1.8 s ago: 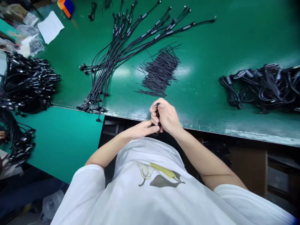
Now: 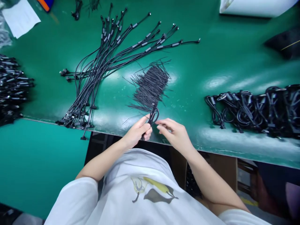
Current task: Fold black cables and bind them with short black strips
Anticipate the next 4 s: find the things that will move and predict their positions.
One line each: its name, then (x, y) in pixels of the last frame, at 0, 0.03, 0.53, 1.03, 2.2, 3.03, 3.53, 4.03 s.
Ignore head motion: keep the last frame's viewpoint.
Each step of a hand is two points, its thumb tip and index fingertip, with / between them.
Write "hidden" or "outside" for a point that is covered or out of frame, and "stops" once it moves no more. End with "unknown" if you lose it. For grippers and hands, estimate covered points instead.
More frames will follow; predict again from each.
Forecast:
black cable: (152, 119) (151, 118) (151, 128) (153, 148) (152, 152) (130, 158) (149, 143) (158, 142)
short black tie strip: (154, 124) (145, 121) hidden hidden hidden hidden hidden hidden
left hand: (153, 124)/(155, 118) (153, 125)/(156, 119) (148, 134)/(154, 128) (150, 155)/(158, 150) (147, 164)/(152, 173) (128, 141)/(142, 147) unknown
right hand: (159, 126)/(156, 125) (156, 129)/(153, 128) (150, 143)/(145, 143) (152, 161)/(146, 159) (154, 149)/(159, 152) (133, 157)/(137, 159) (151, 139)/(152, 143) (162, 143)/(163, 142)

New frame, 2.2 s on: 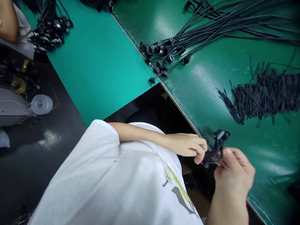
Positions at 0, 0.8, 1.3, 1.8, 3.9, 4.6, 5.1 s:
black cable: (216, 149) (192, 133) (234, 141) (252, 150) hidden hidden hidden
left hand: (196, 151)/(200, 162) (219, 119)/(210, 136) unknown
right hand: (219, 148)/(217, 154) (199, 136)/(193, 140) (245, 140)/(235, 143) (274, 156)/(252, 154) unknown

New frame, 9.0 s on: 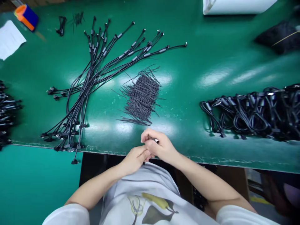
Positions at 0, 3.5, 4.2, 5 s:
black cable: (151, 149) (124, 188) (161, 166) hidden
left hand: (153, 149)/(150, 159) (115, 199)/(133, 190) (155, 170)/(162, 160) (84, 135)/(79, 127)
right hand: (148, 136)/(145, 138) (117, 185)/(118, 178) (166, 165)/(164, 155) (169, 109)/(165, 103)

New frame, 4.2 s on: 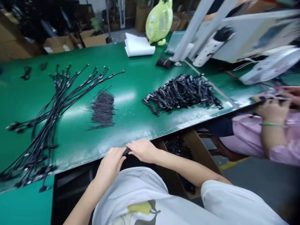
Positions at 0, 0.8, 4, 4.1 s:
black cable: hidden hidden (67, 154) (71, 166)
left hand: (121, 156)/(126, 146) (54, 154)/(48, 149) (43, 160)/(59, 150) (64, 159)/(77, 154)
right hand: (130, 149)/(128, 143) (114, 106)/(115, 105) (99, 172)/(112, 167) (91, 175)/(106, 173)

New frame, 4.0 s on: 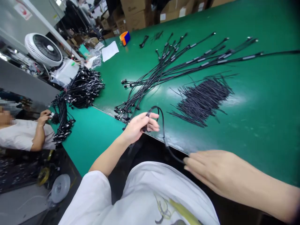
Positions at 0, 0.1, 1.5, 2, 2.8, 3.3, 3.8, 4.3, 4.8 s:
black cable: (163, 125) (162, 136) (174, 137) (176, 143) (182, 154) (189, 142) (203, 148) (200, 140) (187, 130)
left hand: (150, 117)/(157, 116) (163, 128)/(168, 130) (180, 164)/(176, 167) unknown
right hand: (187, 165)/(194, 171) (181, 161)/(189, 170) unknown

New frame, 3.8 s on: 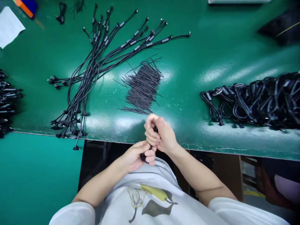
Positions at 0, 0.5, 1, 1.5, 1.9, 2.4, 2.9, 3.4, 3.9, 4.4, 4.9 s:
black cable: (149, 146) (146, 136) (135, 128) (144, 130) (145, 140) (139, 138) (137, 157) (143, 146) (145, 131) (145, 137) (151, 124)
short black tie strip: hidden hidden (153, 123) hidden hidden hidden (138, 156) (143, 146) (145, 133) hidden hidden
left hand: (151, 144)/(154, 150) (145, 137)/(147, 144) (135, 130)/(140, 125) (138, 137)/(144, 134) (145, 145)/(141, 150) (140, 138)/(141, 135) (140, 141)/(148, 140) (141, 135)/(145, 130) (148, 133)/(147, 121) (140, 122)/(153, 134) (145, 118)/(145, 123)
right hand: (160, 116)/(150, 128) (158, 116)/(151, 121) (155, 121)/(156, 120) (140, 147)/(136, 145) (139, 153)/(142, 148) (139, 141)/(140, 140) (144, 151)/(150, 155) (145, 146)/(150, 151) (146, 139)/(148, 139) (153, 135)/(149, 127) (163, 132)/(160, 126)

